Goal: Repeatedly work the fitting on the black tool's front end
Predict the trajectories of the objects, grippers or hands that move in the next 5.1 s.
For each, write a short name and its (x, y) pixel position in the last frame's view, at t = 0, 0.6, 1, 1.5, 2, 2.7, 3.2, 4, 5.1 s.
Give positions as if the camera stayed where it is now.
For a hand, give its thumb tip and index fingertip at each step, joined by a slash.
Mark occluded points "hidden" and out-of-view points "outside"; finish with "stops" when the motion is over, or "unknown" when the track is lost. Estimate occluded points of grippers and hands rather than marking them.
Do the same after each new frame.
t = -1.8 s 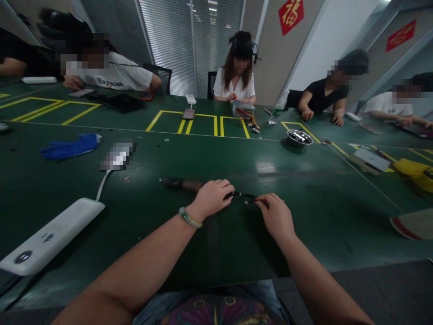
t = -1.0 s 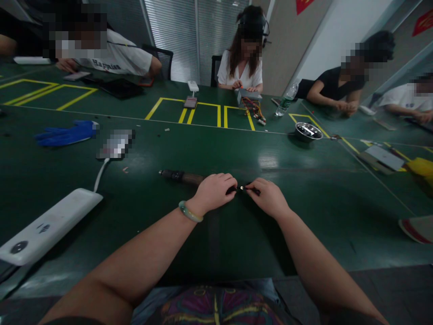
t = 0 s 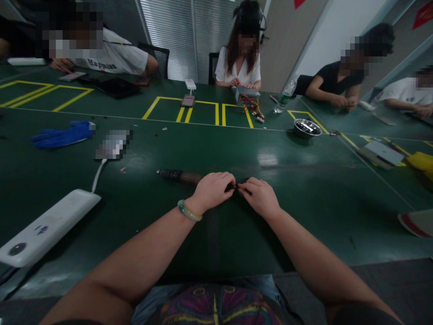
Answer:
black corded electric screwdriver: (198, 180) (197, 182) (223, 178) (341, 190) (342, 190) (347, 189) stops
left hand: (234, 189)/(233, 185) (237, 188)/(235, 182) (226, 177)/(228, 172) (227, 182)/(230, 177) (229, 187)/(231, 174) (226, 190)/(232, 176) (228, 186)/(231, 182) (229, 181)/(225, 182) (240, 208)/(241, 199)
right hand: (241, 189)/(239, 187) (242, 187)/(239, 188) (266, 174)/(263, 173) (374, 214)/(378, 210) unknown

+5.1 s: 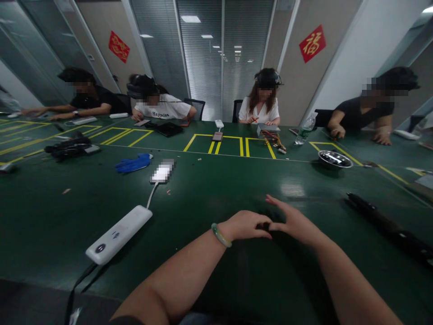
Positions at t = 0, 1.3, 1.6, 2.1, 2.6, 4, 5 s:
black corded electric screwdriver: (388, 227) (315, 212) (240, 211) (226, 205) (230, 203) stops
left hand: (271, 238)/(271, 229) (270, 231)/(274, 228) (265, 217)/(269, 209) (253, 202)/(255, 199) (259, 213)/(261, 204) (256, 214)/(257, 210) (256, 213)/(255, 212)
right hand: (276, 222)/(274, 196) (334, 230)/(340, 228) (266, 223)/(266, 210) (257, 220)/(258, 201) (294, 232)/(294, 232) (264, 213)/(263, 212) (262, 212)/(261, 212)

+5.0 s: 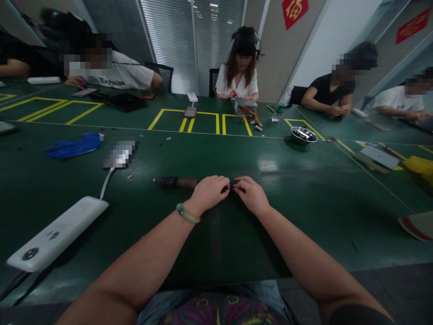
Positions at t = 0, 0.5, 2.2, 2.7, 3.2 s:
black corded electric screwdriver: (194, 184) (193, 186) hidden (357, 193) (363, 198)
left hand: (228, 190)/(228, 190) (232, 190)/(227, 191) (245, 220)/(235, 218) (245, 220)/(236, 218) (232, 204)/(239, 195)

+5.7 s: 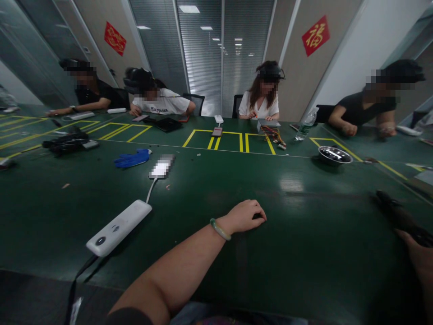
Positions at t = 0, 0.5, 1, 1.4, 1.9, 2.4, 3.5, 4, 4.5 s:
black corded electric screwdriver: hidden (336, 211) (238, 198) (236, 195) (236, 194) (228, 196) (237, 194) (235, 195) (232, 194)
left hand: (266, 222)/(266, 220) (266, 221)/(265, 219) (269, 229)/(265, 229) (254, 200)/(256, 189) (260, 207)/(266, 196) (249, 205)/(252, 197) (258, 205)/(259, 202) stops

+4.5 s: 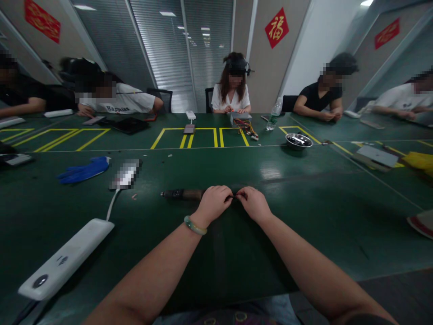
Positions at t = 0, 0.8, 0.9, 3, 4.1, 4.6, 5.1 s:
black corded electric screwdriver: (199, 195) (194, 197) (193, 197) (354, 198) hidden hidden (276, 178)
left hand: (231, 199)/(232, 198) (228, 199)/(231, 200) (228, 199)/(232, 199) (228, 214)/(239, 199) unknown
right hand: (239, 196)/(238, 196) (237, 195)/(234, 195) (238, 195)/(233, 195) (207, 215)/(199, 205) unknown

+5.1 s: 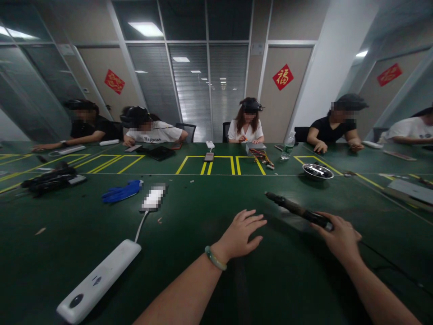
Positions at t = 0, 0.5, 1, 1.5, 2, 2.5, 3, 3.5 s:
black corded electric screwdriver: (300, 210) (224, 222) (225, 223) (228, 224) (228, 230) (229, 232) (227, 237) (228, 237)
left hand: (262, 239)/(268, 221) (252, 225)/(255, 212) (253, 231)/(257, 217) (253, 232)/(258, 219) (254, 238)/(256, 227) (259, 234)/(258, 232) (259, 237)/(260, 234) (258, 236)/(259, 236)
right hand: (315, 223)/(319, 215) (249, 228)/(244, 216) (286, 251)/(288, 246) (281, 228)/(277, 227) (271, 231)/(268, 230) (269, 233)/(268, 231) (267, 233)/(266, 232) (266, 231)/(264, 230)

